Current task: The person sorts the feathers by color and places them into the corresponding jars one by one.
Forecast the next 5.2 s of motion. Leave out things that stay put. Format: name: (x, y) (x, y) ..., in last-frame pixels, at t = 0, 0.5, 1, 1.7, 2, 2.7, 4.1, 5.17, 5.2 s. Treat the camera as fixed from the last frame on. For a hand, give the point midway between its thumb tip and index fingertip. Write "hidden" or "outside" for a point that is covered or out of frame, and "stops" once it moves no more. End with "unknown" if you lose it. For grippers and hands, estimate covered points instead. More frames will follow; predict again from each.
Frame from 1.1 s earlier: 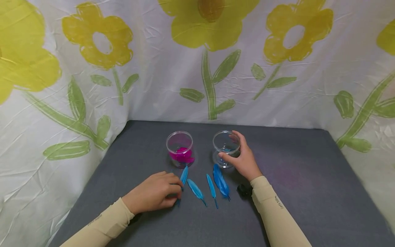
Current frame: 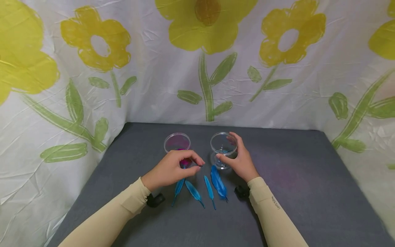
small blue feather: (193, 166) (204, 152) (216, 139) (222, 143) (223, 145) (223, 151) stops
left hand: (198, 168) (210, 145) (212, 131) (219, 135) (220, 136) (217, 140) (187, 176) (171, 199) (171, 199)

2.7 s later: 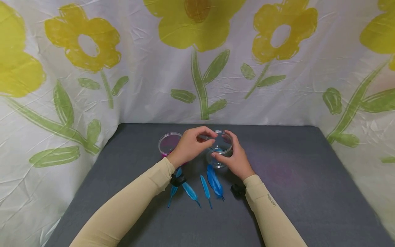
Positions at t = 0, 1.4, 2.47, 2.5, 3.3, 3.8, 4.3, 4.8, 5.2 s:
light blue feather: (175, 187) (175, 187) (175, 187) (175, 187) (174, 178) (172, 178) (167, 178) (183, 190) (196, 176)
left hand: (211, 139) (181, 176) (166, 200) (166, 200) (170, 197) (170, 199) (172, 199) (189, 189) (200, 178)

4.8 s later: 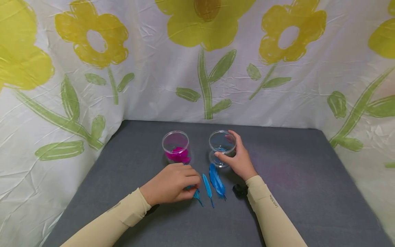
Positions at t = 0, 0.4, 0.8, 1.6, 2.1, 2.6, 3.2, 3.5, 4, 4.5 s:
light blue feather: (188, 188) (201, 174) (206, 157) (219, 139) (224, 139) (228, 140) (228, 145) (226, 148) stops
left hand: (193, 187) (203, 177) (208, 161) (213, 135) (219, 130) (222, 131) (225, 135) (224, 135) (217, 136) (209, 153)

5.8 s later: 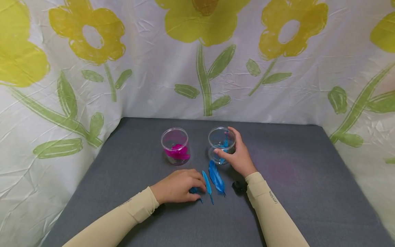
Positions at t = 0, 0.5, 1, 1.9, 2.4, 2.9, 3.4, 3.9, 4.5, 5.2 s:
oval light blue feather: (193, 190) (193, 190) (193, 190) (195, 194) (194, 195) (196, 192) (197, 189) (204, 168) (211, 150) (218, 136)
left hand: (199, 194) (198, 196) (199, 198) (196, 198) (194, 197) (193, 197) (197, 190) (209, 170) (214, 141) (218, 125)

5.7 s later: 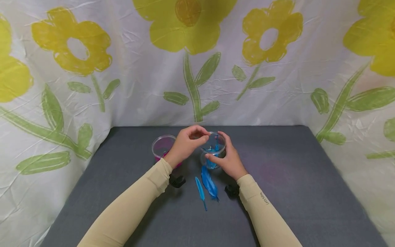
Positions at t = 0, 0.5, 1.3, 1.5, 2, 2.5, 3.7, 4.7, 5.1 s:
narrow light blue feather: (201, 190) (201, 190) (201, 190) (201, 190) (201, 190) (201, 198) hidden (202, 191) (203, 176)
left hand: (205, 136) (203, 140) (205, 167) (204, 177) (202, 192) (202, 203) (201, 203) (203, 195) (206, 181)

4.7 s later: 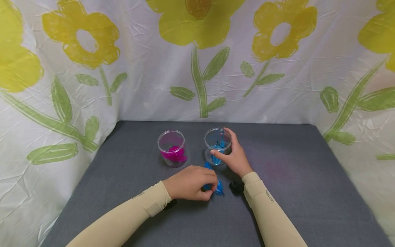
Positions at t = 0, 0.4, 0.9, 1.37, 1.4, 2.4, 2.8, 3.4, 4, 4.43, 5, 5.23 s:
narrow light blue feather: (207, 187) (208, 172) (210, 156) (213, 136) (213, 135) (216, 148) hidden hidden hidden hidden hidden hidden
left hand: (208, 191) (211, 178) (211, 147) (211, 126) (211, 125) (209, 128) (209, 129) (209, 137) (216, 165) (219, 183) (221, 191) (221, 194)

